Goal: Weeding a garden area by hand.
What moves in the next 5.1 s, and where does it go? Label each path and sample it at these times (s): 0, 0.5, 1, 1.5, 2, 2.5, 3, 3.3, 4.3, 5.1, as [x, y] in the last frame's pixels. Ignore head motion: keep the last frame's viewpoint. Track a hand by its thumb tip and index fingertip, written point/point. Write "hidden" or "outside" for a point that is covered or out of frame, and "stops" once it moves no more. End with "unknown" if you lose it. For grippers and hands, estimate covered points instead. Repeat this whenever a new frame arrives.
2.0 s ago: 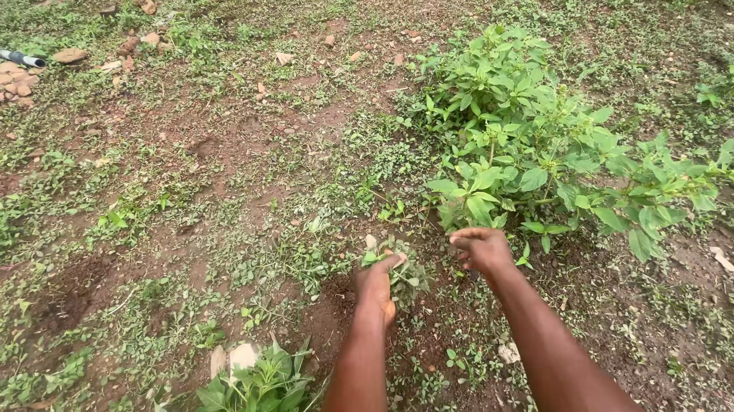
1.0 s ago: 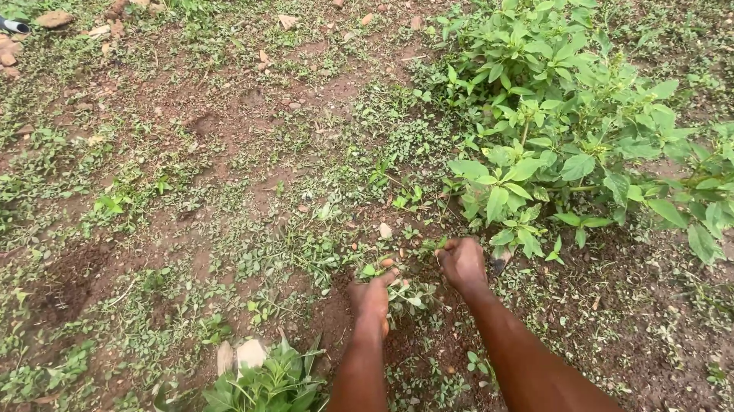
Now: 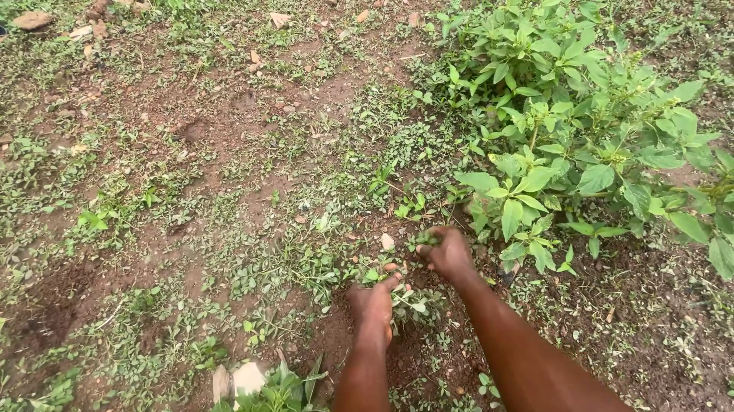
bunch of leafy weeds: [404, 298] [393, 292] [390, 291] [409, 300] [439, 320] [462, 329] [455, 324] [449, 322] [452, 323] [449, 331]
small green weed sprigs: [425, 239] [419, 221] [403, 238] [473, 262] [503, 298] [498, 294] [493, 286] [486, 283] [473, 295] [462, 302]
left hand: [397, 281]/[360, 287] [385, 274]/[351, 282] [381, 274]/[347, 282] [404, 280]/[367, 279] [438, 306]/[393, 295] [458, 312]/[412, 296] [451, 307]/[406, 292] [444, 306]/[398, 293] [445, 305]/[400, 292] [444, 314]/[411, 303]
right hand: [421, 248]/[425, 238] [417, 231]/[418, 221] [404, 251]/[403, 239] [470, 270]/[468, 265] [504, 308]/[499, 301] [485, 304]/[497, 288] [499, 295]/[489, 288] [489, 304]/[499, 264] [483, 295]/[472, 292] [472, 300]/[456, 302]

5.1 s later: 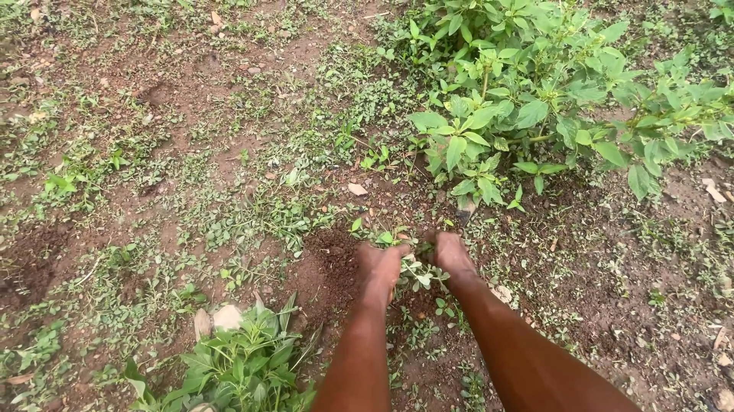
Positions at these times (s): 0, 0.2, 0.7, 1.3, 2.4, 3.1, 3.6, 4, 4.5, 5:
bunch of leafy weeds: [413, 267] [404, 265] [393, 263] [378, 257] [356, 190] [384, 222] [432, 249] [425, 259] [429, 253] [426, 247]
small green weed sprigs: [428, 246] [436, 224] [415, 232] [401, 217] hidden hidden hidden hidden hidden hidden
left hand: [407, 251]/[379, 246] [403, 250]/[362, 245] [385, 246]/[349, 248] [371, 242]/[335, 245] [349, 162]/[358, 163] [382, 202]/[384, 208] [437, 233]/[409, 225] [433, 247]/[397, 238] [435, 239]/[399, 232] [432, 234]/[390, 225]
right hand: [436, 243]/[423, 247] [443, 234]/[442, 222] [423, 229]/[412, 232] [400, 228]/[405, 220] [353, 176]/[356, 157] [409, 161]/[407, 158] [477, 276]/[478, 274] [484, 239]/[476, 242] [483, 234]/[475, 229] [486, 220]/[487, 214]

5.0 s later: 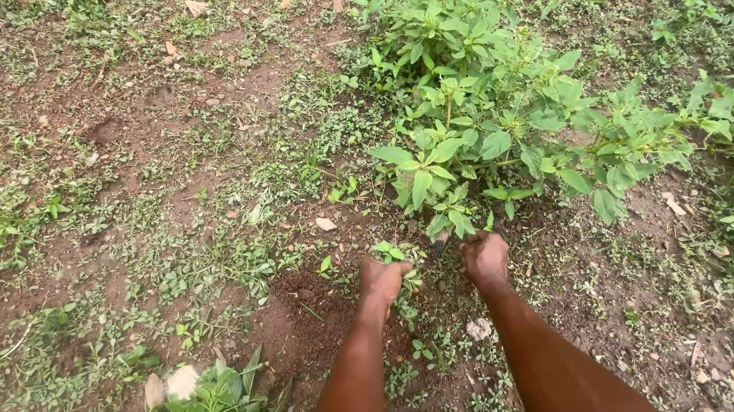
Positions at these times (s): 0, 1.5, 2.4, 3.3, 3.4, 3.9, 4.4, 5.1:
bunch of leafy weeds: [405, 282] [394, 283] [392, 281] [367, 273] [368, 273] [402, 294] stops
left hand: [410, 269]/[366, 259] [401, 271]/[355, 260] [397, 265]/[353, 260] [357, 224]/[369, 228] [371, 231]/[375, 234] [406, 267]/[408, 265] stops
right hand: [465, 246]/[465, 239] [449, 259]/[452, 241] [448, 248]/[452, 239] [364, 231]/[360, 224] [392, 213]/[382, 203] [461, 269]/[465, 267] [470, 266]/[459, 260] [478, 242]/[467, 254]

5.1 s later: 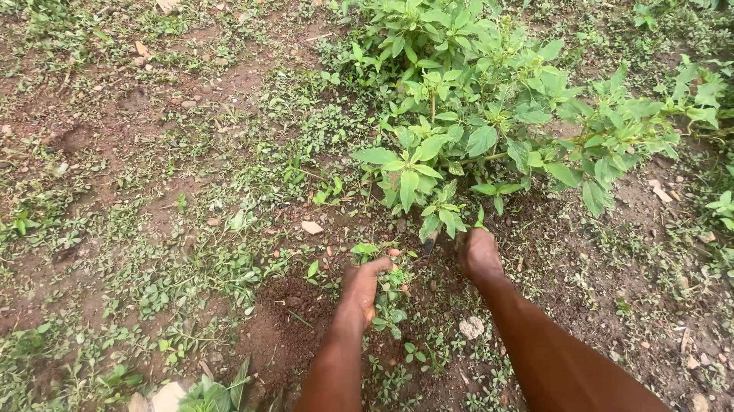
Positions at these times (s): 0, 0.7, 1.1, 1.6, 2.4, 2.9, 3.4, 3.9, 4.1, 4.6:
bunch of leafy weeds: [390, 293] [383, 289] [391, 299] [402, 312] [400, 305] [399, 310] [393, 311] [385, 309] [387, 311] [390, 314]
left hand: [392, 268]/[392, 263] [385, 266]/[367, 256] [394, 276]/[389, 268] [405, 284]/[405, 278] [404, 278]/[400, 270] [404, 281]/[396, 273] [397, 285]/[392, 278] [389, 284]/[377, 273] [390, 285]/[384, 275] [394, 287]/[390, 280]
right hand: [466, 237]/[457, 249] [471, 239]/[466, 236] [478, 249]/[473, 248] [469, 264]/[470, 264] [475, 255]/[468, 250] [474, 258]/[470, 257] [445, 262]/[441, 256] [443, 246]/[432, 251] [438, 251]/[426, 263] [442, 265]/[437, 273]

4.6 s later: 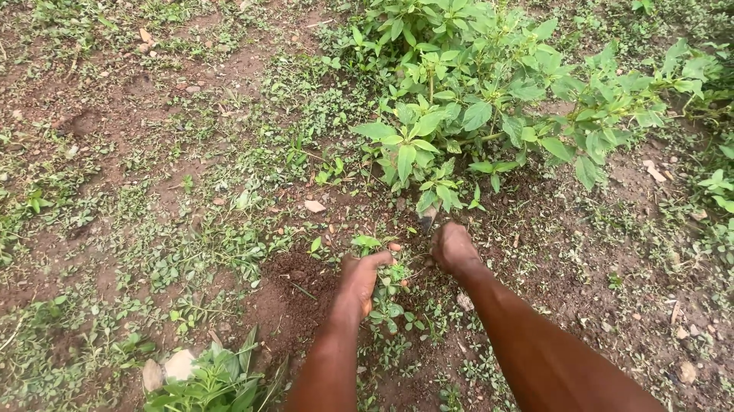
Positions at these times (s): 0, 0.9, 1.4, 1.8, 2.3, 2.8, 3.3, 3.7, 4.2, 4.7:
bunch of leafy weeds: [389, 290] [388, 289] [388, 286] [394, 280] [420, 259] [411, 288] [433, 293] [464, 270] [432, 283] [425, 283]
left hand: [393, 263]/[389, 258] [391, 263]/[375, 256] [392, 261]/[389, 258] [395, 255]/[366, 248] [418, 233]/[406, 227] [407, 264]/[368, 259] [436, 273]/[396, 266] [464, 244]/[420, 238] [433, 261]/[391, 253] [423, 255]/[385, 251]
right hand: [440, 246]/[435, 254] [442, 244]/[435, 250] [450, 236]/[441, 237] [447, 226]/[441, 235] [447, 200]/[454, 211] [451, 239]/[445, 244] [470, 273]/[477, 261] [493, 268]/[485, 270] [498, 253]/[488, 242] [484, 231]/[479, 225]

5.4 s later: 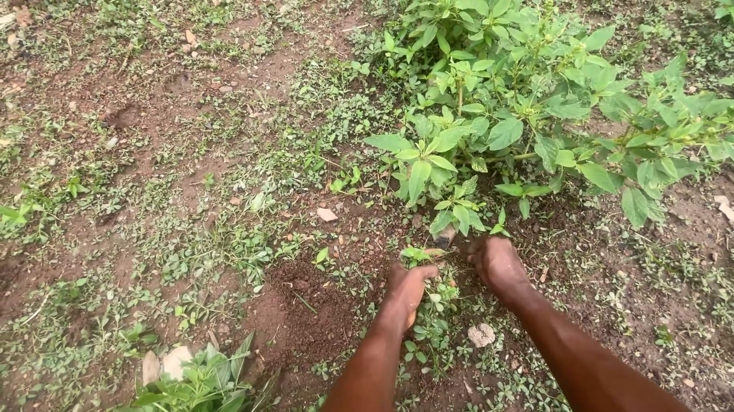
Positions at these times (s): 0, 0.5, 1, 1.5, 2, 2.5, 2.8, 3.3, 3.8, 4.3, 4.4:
bunch of leafy weeds: [436, 304] [418, 257] [398, 242] [395, 316] [399, 324] [394, 322] [390, 314] [385, 315] [374, 277] [344, 230] [323, 209]
left hand: [437, 276]/[394, 263] [407, 225]/[416, 226] [391, 217]/[376, 223] [395, 290]/[388, 289] [400, 303]/[379, 293] [395, 298]/[354, 280] [392, 289]/[385, 287] [387, 288]/[358, 283] [365, 253]/[364, 254] [335, 201]/[339, 196] [310, 186]/[310, 185]
right hand: [481, 253]/[472, 258] [427, 227]/[422, 229] [408, 169]/[413, 169] [441, 317]/[461, 318] [441, 319]/[447, 323] [444, 322]/[441, 317] [438, 311]/[441, 302] [431, 336]/[434, 329] [377, 241]/[369, 243] [353, 208]/[359, 182] [329, 173]/[332, 156]

